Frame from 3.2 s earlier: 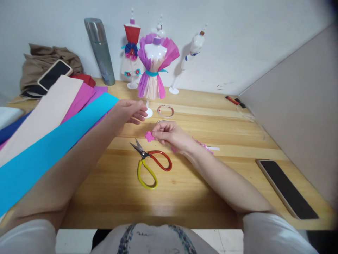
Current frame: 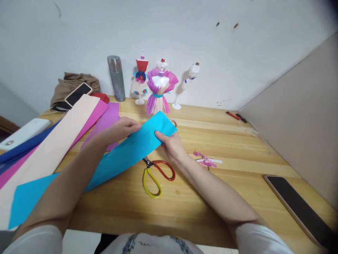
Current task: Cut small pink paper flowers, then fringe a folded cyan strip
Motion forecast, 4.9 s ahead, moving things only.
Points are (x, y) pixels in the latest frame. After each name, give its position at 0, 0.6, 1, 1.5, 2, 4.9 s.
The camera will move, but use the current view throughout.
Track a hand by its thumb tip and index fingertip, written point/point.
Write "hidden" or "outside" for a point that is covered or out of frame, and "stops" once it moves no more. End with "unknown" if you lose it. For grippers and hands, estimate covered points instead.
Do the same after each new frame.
cyan paper strip: (114, 161) (118, 156) (120, 155) (121, 157) (119, 159) (130, 148)
left hand: (142, 130)/(130, 132) (142, 142)/(132, 143) (141, 144)/(136, 144) (144, 140)/(143, 141) (145, 143)/(137, 145) (120, 122)/(118, 115)
right hand: (153, 131)/(157, 126) (162, 123)/(169, 130) (175, 121)/(173, 111) (178, 127)/(176, 122) (188, 138)/(188, 144) (141, 155)/(135, 148)

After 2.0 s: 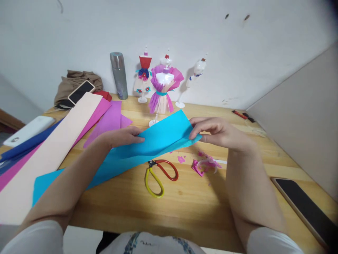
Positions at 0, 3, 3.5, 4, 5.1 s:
cyan paper strip: (121, 157) (132, 146) (142, 132) (145, 130) (143, 122)
left hand: (148, 141)/(139, 144) (122, 120)/(120, 113) (124, 109)/(130, 114) (145, 123)/(147, 124) (136, 109)/(140, 105)
right hand: (193, 138)/(192, 144) (144, 154)/(137, 147) (153, 139)/(154, 129) (157, 135)/(156, 124) (155, 175)/(158, 169)

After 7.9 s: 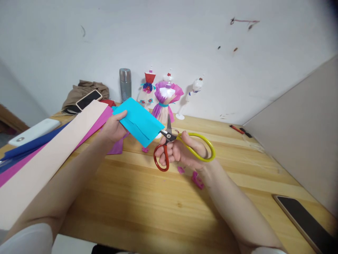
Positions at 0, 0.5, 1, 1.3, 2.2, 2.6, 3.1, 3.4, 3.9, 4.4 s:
scissors with red and yellow handles: (176, 142) (174, 142) (177, 142) (184, 140) (186, 143) (184, 144) (184, 144) (187, 141) (188, 145) hidden
left hand: (130, 107)/(138, 105) (130, 108)/(138, 105) (146, 124)/(153, 126) (145, 120)/(145, 118) (147, 123)/(142, 112) (152, 127)/(150, 119) (151, 128)/(149, 120) (150, 128)/(147, 119) stops
right hand: (182, 130)/(159, 146) (176, 133)/(163, 144) (176, 136)/(160, 146) (188, 131)/(169, 146) (186, 131)/(175, 147) (181, 131)/(171, 151) (180, 129)/(173, 148) (187, 127)/(176, 143) (189, 134)/(177, 151) unknown

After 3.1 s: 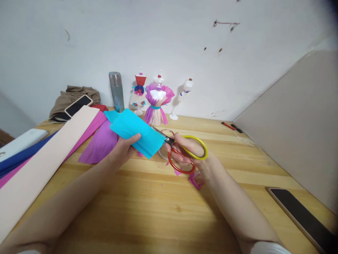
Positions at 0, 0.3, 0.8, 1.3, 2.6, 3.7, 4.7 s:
cyan paper strip: (136, 130) (136, 130) (135, 130) (134, 130) (128, 128) (129, 128) (132, 130)
scissors with red and yellow handles: (177, 147) (180, 144) (181, 149) hidden (166, 150) (162, 150) (162, 148)
left hand: (144, 132)/(141, 124) (143, 133)/(140, 123) (142, 132)/(139, 121) (142, 132)/(139, 122) (126, 116)/(131, 113) (131, 119)/(137, 113) (132, 121)/(138, 119)
right hand: (172, 132)/(167, 151) (179, 130)/(170, 147) (181, 137)/(172, 154) unknown

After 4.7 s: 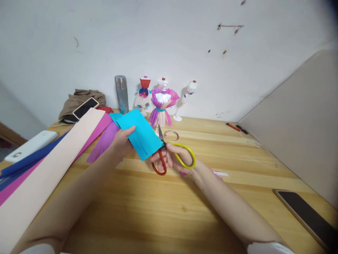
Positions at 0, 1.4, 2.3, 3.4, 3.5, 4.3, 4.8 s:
right hand: (164, 143)/(162, 160) (167, 141)/(149, 164) unknown

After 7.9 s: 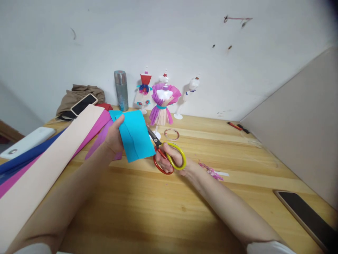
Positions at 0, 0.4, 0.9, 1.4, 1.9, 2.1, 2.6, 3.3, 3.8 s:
cyan paper strip: (135, 133) (134, 132) (140, 138) (141, 139) (142, 140) (142, 140) (143, 141) (144, 144) (140, 146)
left hand: (125, 113)/(142, 121) (128, 113)/(134, 117) (139, 125)/(138, 123) unknown
right hand: (163, 142)/(158, 161) (161, 143)/(156, 161) (166, 140)/(165, 164) (167, 140)/(165, 167) (166, 141)/(165, 169) (165, 140)/(164, 170) (165, 144)/(163, 171) (165, 143)/(155, 163) (161, 146)/(158, 167)

